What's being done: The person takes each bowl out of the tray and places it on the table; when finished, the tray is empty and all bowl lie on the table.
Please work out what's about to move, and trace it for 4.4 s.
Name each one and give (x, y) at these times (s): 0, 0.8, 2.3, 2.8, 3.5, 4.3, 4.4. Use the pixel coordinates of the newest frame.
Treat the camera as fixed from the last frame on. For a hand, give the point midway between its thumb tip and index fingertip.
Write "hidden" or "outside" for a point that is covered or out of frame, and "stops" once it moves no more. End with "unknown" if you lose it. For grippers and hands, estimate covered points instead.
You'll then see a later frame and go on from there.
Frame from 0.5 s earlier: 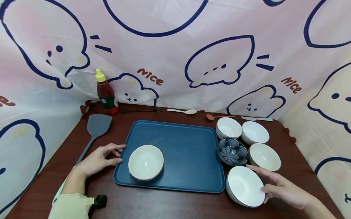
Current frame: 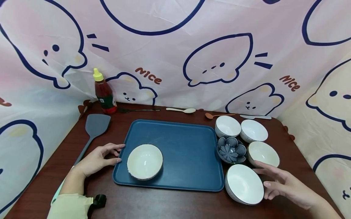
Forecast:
cream bowl with mottled brown rim: (145, 162) (145, 162) (145, 162) (155, 158) (198, 145) (261, 163) (267, 168)
right hand: (256, 170) (214, 155) (149, 153) (160, 150) (202, 137) (263, 152) (269, 156)

